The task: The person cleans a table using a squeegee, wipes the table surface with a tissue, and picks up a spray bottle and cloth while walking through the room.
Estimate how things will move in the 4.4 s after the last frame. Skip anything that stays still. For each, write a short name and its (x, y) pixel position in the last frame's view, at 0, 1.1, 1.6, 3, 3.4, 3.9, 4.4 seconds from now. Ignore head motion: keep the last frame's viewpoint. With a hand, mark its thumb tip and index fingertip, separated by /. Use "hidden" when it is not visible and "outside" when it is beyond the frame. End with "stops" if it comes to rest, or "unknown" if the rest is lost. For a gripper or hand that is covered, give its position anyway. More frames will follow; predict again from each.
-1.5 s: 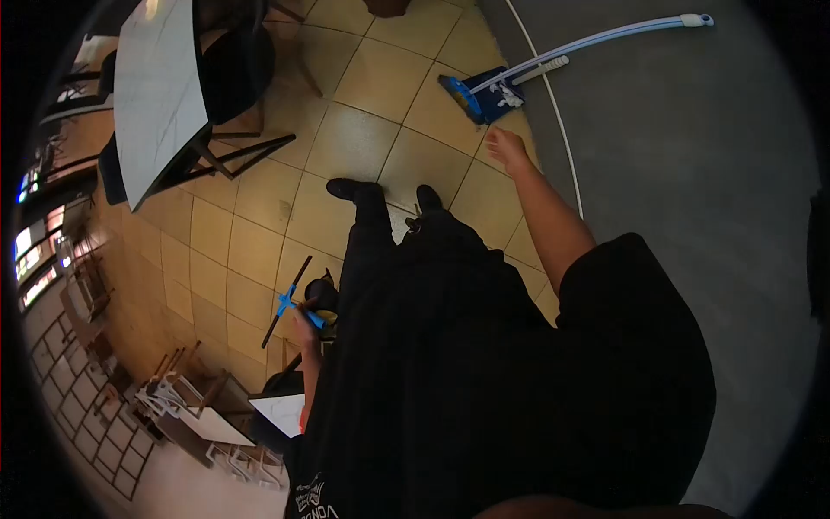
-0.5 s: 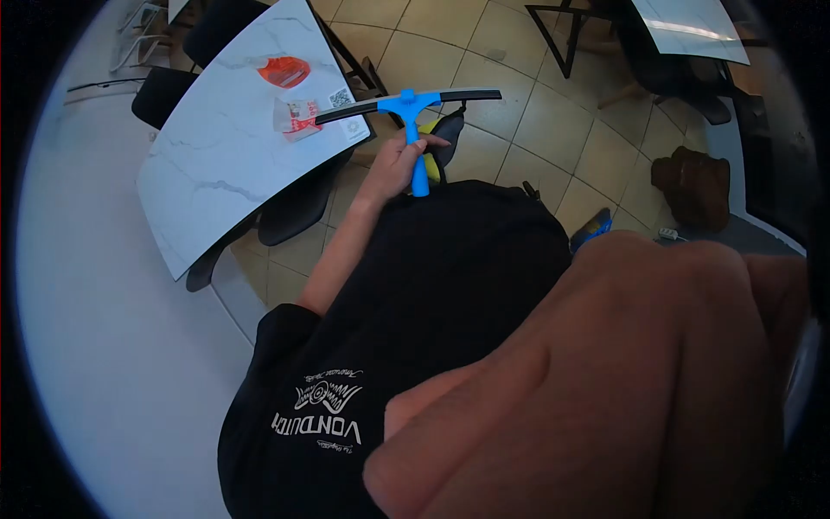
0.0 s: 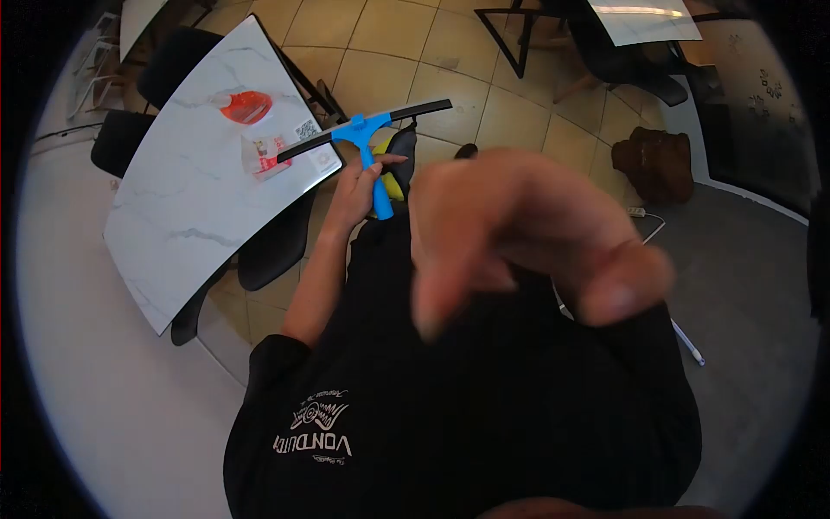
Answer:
blue squeegee: (362, 135) (629, 9) outside outside outside outside outside
yellow and gray cloth: (398, 162) (601, 17) outside outside outside outside outside
left hand: (380, 168)/(401, 169) (604, 2)/(598, 4) outside outside outside outside outside
right hand: (536, 280)/(414, 251) (629, 38)/(624, 30) outside outside outside outside outside

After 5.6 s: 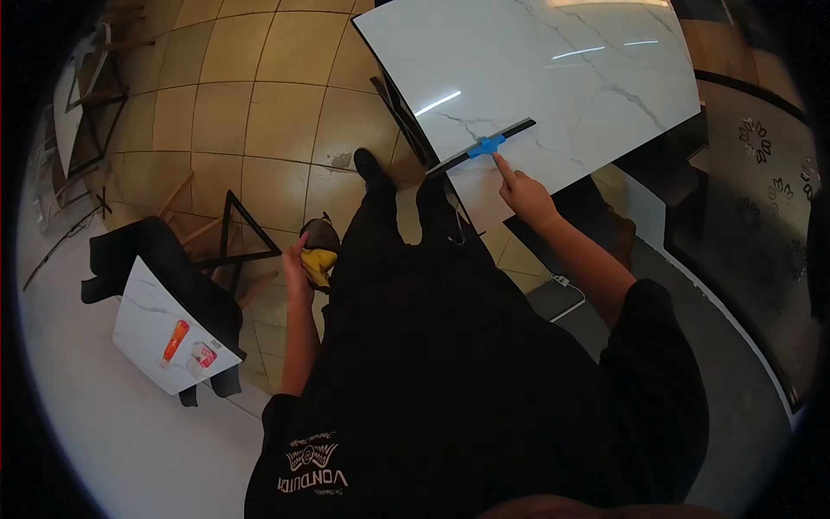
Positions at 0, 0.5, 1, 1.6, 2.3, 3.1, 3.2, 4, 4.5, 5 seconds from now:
blue squeegee: (488, 147) (482, 59) hidden hidden (517, 160) hidden hidden (534, 152) (504, 196) (518, 242)
yellow and gray cloth: (319, 252) (341, 265) (360, 283) (373, 301) (372, 270) (365, 328) (368, 328) (339, 316) (313, 358) (327, 351)
left hand: (290, 248)/(311, 234) (312, 263)/(331, 249) (331, 287)/(348, 269) (348, 311)/(363, 291) (342, 274)/(361, 257) (339, 340)/(348, 319) (341, 340)/(351, 319) (308, 323)/(323, 302) (289, 364)/(299, 345) (305, 355)/(315, 336)
right hand: (506, 182)/(498, 153) (493, 99)/(489, 71) (442, 35)/(437, 20) (451, 51)/(438, 33) (537, 194)/(528, 168) (539, 16)/(536, 5) (535, 26)/(531, 17) (532, 177)/(536, 156) (506, 214)/(513, 192) (531, 273)/(531, 245)

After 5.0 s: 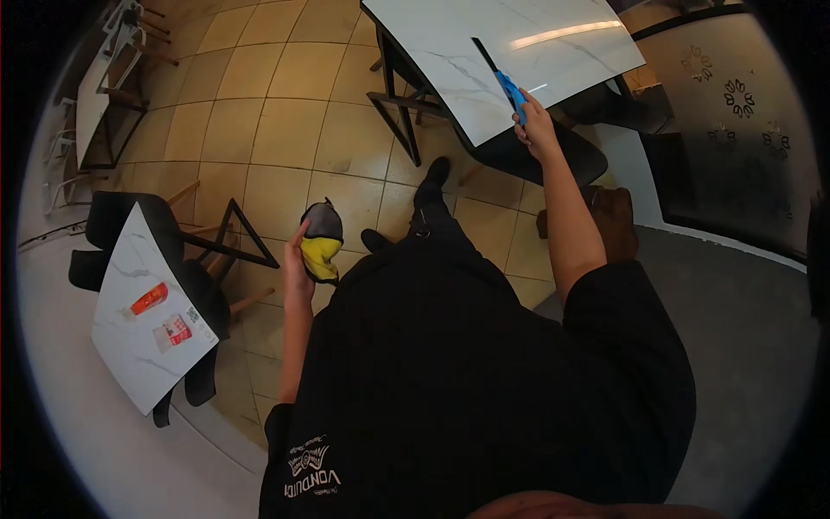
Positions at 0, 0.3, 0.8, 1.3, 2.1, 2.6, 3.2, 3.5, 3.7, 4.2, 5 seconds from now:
blue squeegee: (506, 83) (494, 60) (385, 111) (259, 256) (378, 123) (465, 107) (500, 55) (465, 9) outside outside (566, 29)
yellow and gray cloth: (322, 241) (371, 175) (355, 143) (267, 283) (238, 274) (318, 167) (378, 113) (391, 109) (393, 109) (387, 121) (391, 114)
left hand: (294, 238)/(311, 220) (351, 175)/(353, 148) (336, 142)/(334, 110) (250, 294)/(234, 253) (213, 298)/(206, 258) (297, 171)/(309, 159) (359, 111)/(365, 108) (364, 97)/(367, 99) (364, 96)/(366, 100) (358, 110)/(359, 116) (363, 98)/(365, 104)
right hand: (525, 105)/(519, 93) (535, 105)/(515, 80) (442, 145)/(405, 114) (323, 269)/(288, 247) (429, 167)/(392, 149) (488, 140)/(473, 130) (510, 69)/(508, 66) (473, 24)/(471, 18) (465, 8)/(464, 1) outside (565, 34)/(563, 39)

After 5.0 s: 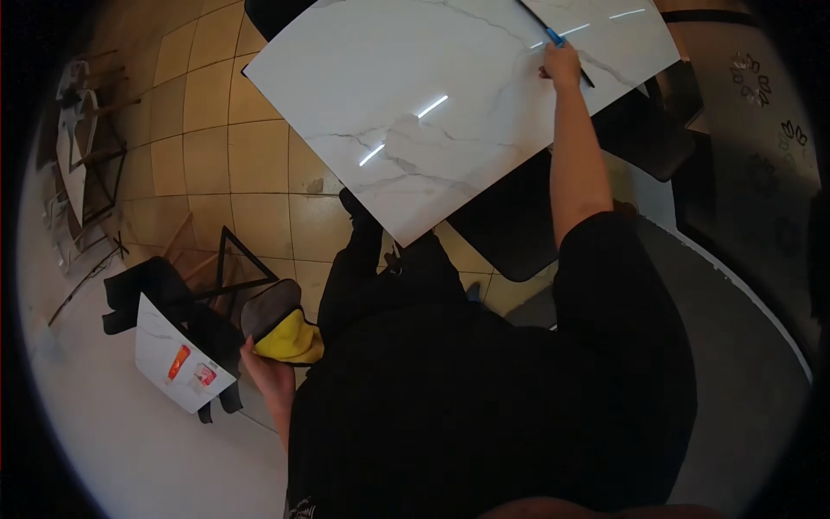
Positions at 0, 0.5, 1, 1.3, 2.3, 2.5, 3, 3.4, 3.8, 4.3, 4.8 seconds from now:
blue squeegee: (554, 36) (445, 131) hidden hidden (259, 69) (249, 81) (308, 53) outside (586, 36) (454, 118) (410, 159)
yellow and gray cloth: (281, 323) (281, 310) (280, 318) (280, 326) (272, 323) (270, 330) (283, 314) (286, 299) (289, 284) (277, 254) (222, 247)
right hand: (551, 49)/(548, 53) (442, 161)/(454, 137) (467, 18)/(469, 8) (399, 19)/(397, 3) (287, 71)/(281, 58) (263, 70)/(261, 65) (326, 37)/(327, 33) outside (580, 50)/(575, 57) (421, 140)/(409, 147) (391, 177)/(381, 177)

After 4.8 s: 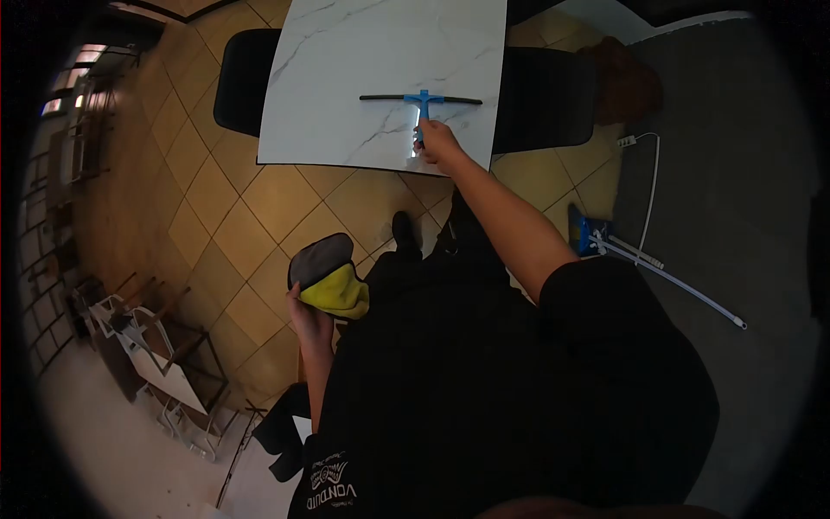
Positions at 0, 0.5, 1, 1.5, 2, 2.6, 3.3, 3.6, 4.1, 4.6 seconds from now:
blue squeegee: (424, 101) (504, 171) (593, 313) (625, 400) (662, 397) (614, 451) (469, 494) (494, 517) outside outside
yellow and gray cloth: (329, 276) (327, 274) (483, 298) (609, 373) (660, 366) (631, 442) (560, 488) (518, 505) (479, 515) outside
white tissue: hidden hidden hidden hidden hidden hidden hidden hidden (413, 511) outside
left hand: (297, 285)/(309, 267) (297, 269)/(315, 253) (478, 280)/(492, 277) (621, 375)/(615, 364) (666, 366)/(656, 363) (646, 435)/(636, 441) (569, 491)/(562, 491) (515, 515)/(506, 508) outside/(472, 518) outside
right hand: (423, 122)/(417, 132) (511, 206)/(495, 211) (579, 346)/(563, 362) (616, 418)/(598, 425) (645, 416)/(636, 418) (603, 456)/(602, 446) (488, 484)/(488, 478) (504, 507)/(503, 502) (424, 509)/(418, 509) outside

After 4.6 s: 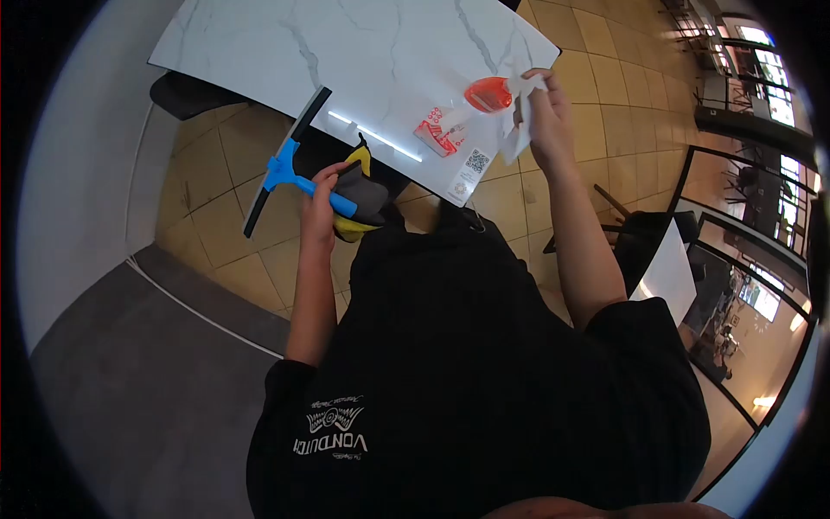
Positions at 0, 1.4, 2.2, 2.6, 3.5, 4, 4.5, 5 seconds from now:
blue squeegee: (283, 170) (610, 290) (667, 293) (697, 302) (692, 304) (669, 318) hidden hidden
yellow and gray cloth: (358, 197) (589, 332) (629, 323) (667, 325) (663, 325) (642, 331) hidden hidden
white tissue: (519, 119) (689, 487) (690, 458) (707, 431) (656, 342) (659, 307) (647, 327) (636, 325)
left hand: (330, 178)/(347, 165) (600, 317)/(604, 308) (644, 316)/(638, 312) (679, 320)/(673, 318) (678, 316)/(672, 310) (656, 326)/(651, 316) unknown
right hand: (521, 92)/(518, 78) (696, 485)/(692, 478) (688, 486)/(684, 480) (708, 439)/(704, 435) (653, 350)/(655, 344) (652, 311)/(656, 308) (641, 329)/(645, 323) (628, 329)/(632, 327)

